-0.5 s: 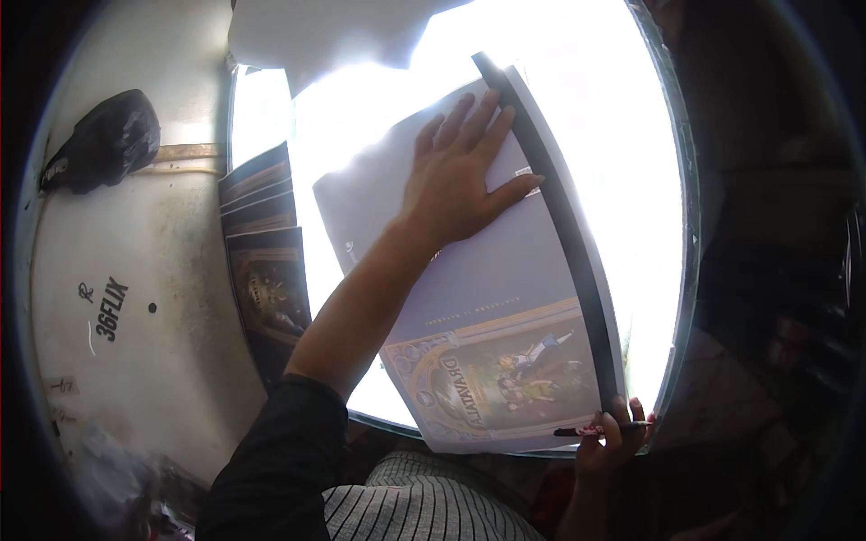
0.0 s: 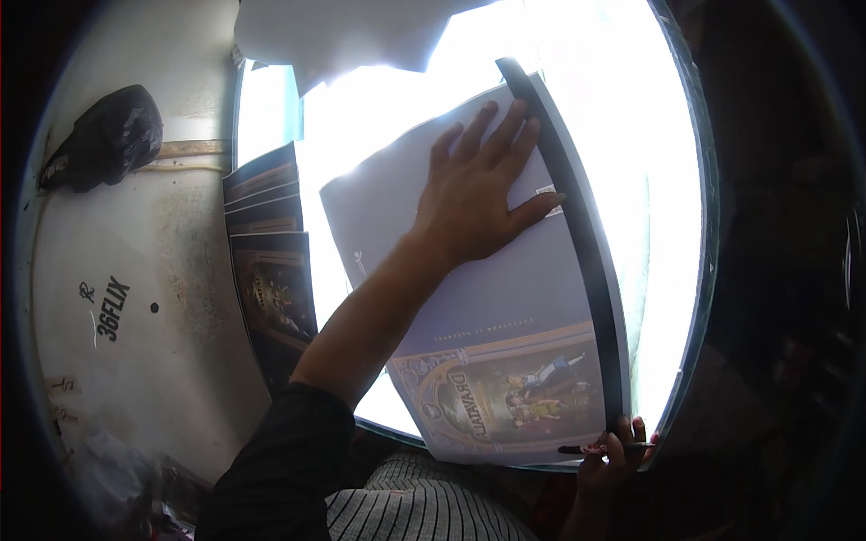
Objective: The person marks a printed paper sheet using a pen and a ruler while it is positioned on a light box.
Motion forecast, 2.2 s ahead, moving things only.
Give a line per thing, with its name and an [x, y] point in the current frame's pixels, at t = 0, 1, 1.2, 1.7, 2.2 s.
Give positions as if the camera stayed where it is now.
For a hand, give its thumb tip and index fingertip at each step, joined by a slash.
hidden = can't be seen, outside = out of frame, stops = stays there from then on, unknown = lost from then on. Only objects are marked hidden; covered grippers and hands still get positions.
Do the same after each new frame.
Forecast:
black pen with red label: [606, 448] [607, 449] [606, 448] [596, 455] [597, 476]
long dark ruler: [586, 243] [587, 247] [584, 246] [577, 285] [590, 343]
right hand: [600, 442]/[608, 435] [601, 442]/[607, 434] [601, 442]/[607, 434] [589, 441]/[598, 451] [586, 455]/[588, 464]

